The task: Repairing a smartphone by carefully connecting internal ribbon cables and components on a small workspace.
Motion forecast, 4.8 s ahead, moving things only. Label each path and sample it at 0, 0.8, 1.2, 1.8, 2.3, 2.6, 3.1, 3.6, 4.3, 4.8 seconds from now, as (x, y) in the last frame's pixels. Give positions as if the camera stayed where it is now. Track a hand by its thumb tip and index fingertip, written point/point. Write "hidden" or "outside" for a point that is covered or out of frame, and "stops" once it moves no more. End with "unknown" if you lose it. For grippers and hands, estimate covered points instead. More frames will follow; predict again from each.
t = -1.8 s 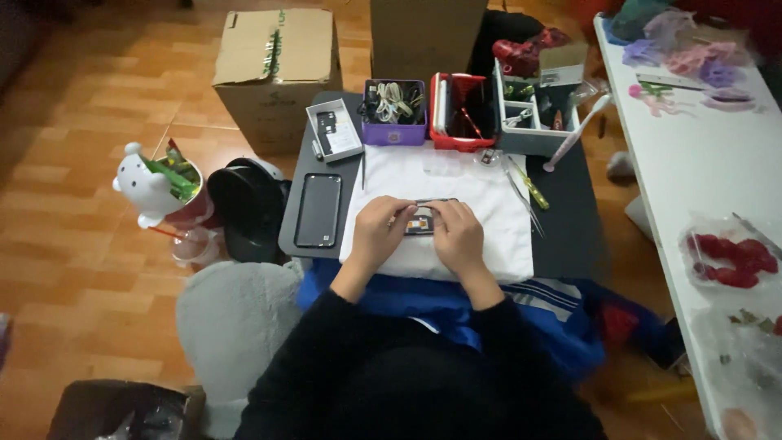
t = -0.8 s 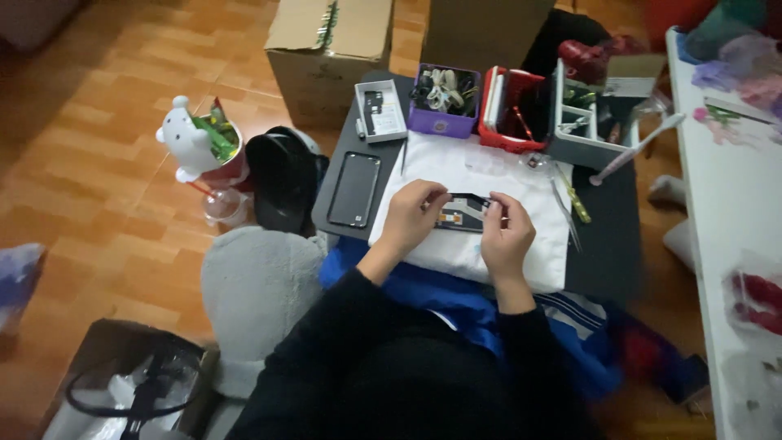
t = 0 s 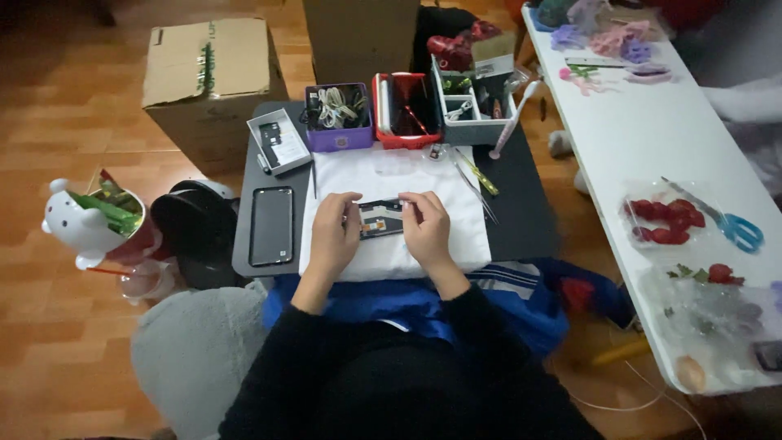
left hand: (354, 207)/(360, 198) (355, 206)/(360, 198) (360, 206)/(361, 199) (370, 214)/(369, 197) (380, 219)/(382, 197) (378, 219)/(384, 203) (374, 215)/(376, 211) (377, 217)/(380, 211) (373, 216)/(381, 209) (377, 221)/(383, 217)
right hand: (408, 201)/(399, 197) (404, 207)/(387, 202) (402, 206)/(387, 204) (400, 206)/(385, 205) (397, 205)/(383, 205) (394, 207)/(381, 207) (390, 209)/(383, 203) (389, 207)/(384, 203) stops

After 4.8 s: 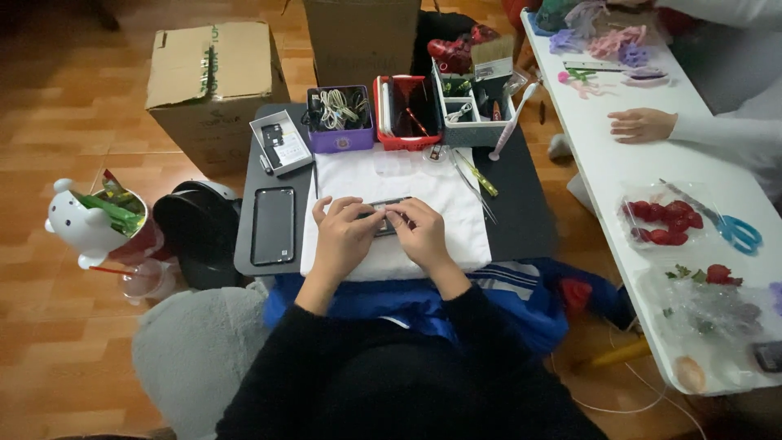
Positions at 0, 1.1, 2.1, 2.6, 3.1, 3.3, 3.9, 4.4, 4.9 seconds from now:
left hand: (378, 221)/(384, 217) (375, 222)/(382, 217) (389, 222)/(396, 214) (393, 222)/(397, 213) (392, 221)/(399, 213) (392, 218)/(399, 212) (398, 235)/(403, 222) stops
right hand: (385, 208)/(384, 209) (420, 200)/(416, 199) (423, 203)/(417, 200) (424, 208)/(417, 205) (423, 225)/(411, 217) (422, 228)/(410, 218) (417, 228)/(410, 219) (420, 220)/(410, 210) (427, 223)/(413, 213)

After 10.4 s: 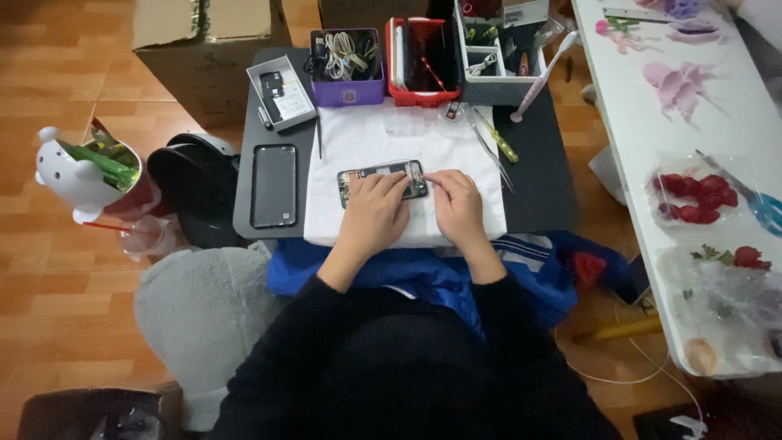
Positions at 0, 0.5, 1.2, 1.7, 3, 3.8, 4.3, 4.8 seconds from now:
left hand: (402, 203)/(407, 180) (403, 197)/(405, 190) (396, 168)/(405, 160) (380, 184)/(390, 174) (398, 181)/(400, 175) (393, 178)/(394, 173) stops

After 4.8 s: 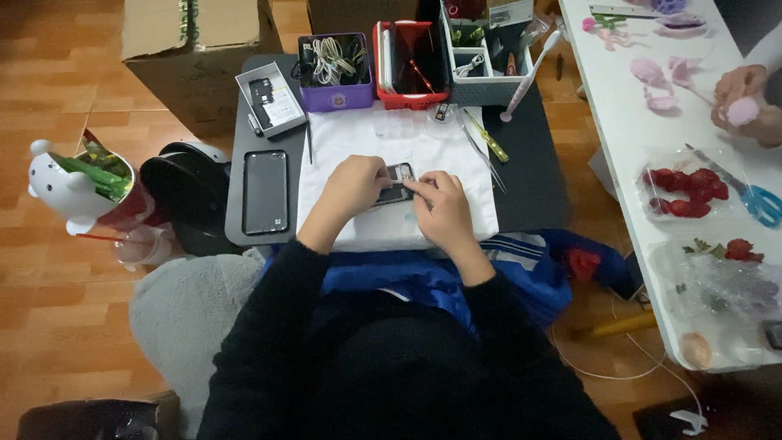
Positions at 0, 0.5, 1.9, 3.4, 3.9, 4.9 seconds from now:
right hand: (418, 196)/(406, 187) (416, 195)/(406, 189) (424, 193)/(406, 185) (425, 192)/(410, 195) (432, 188)/(407, 183) (427, 197)/(407, 194)

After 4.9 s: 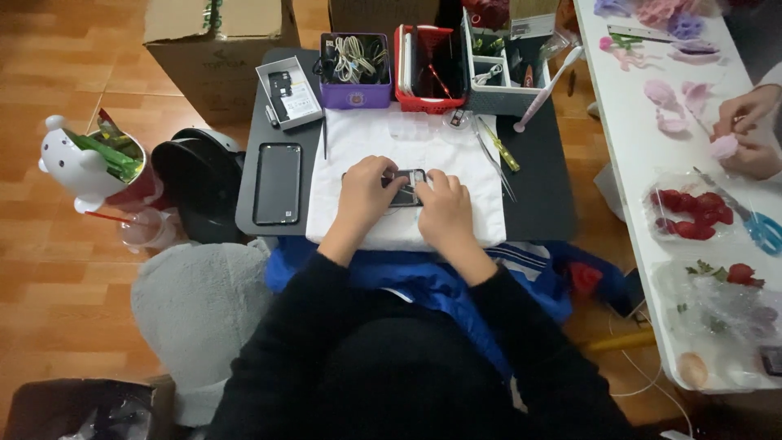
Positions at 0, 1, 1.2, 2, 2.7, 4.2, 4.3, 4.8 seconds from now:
left hand: (399, 179)/(395, 170) (408, 207)/(385, 157) (380, 210)/(381, 205) (387, 170)/(391, 167) (397, 163)/(400, 159) (401, 186)/(400, 178) stops
right hand: (438, 202)/(418, 197) (404, 178)/(401, 171) (410, 179)/(406, 175) (412, 178)/(408, 175) (411, 178)/(409, 176) (441, 175)/(432, 161) (446, 173)/(436, 161) (438, 191)/(418, 185)

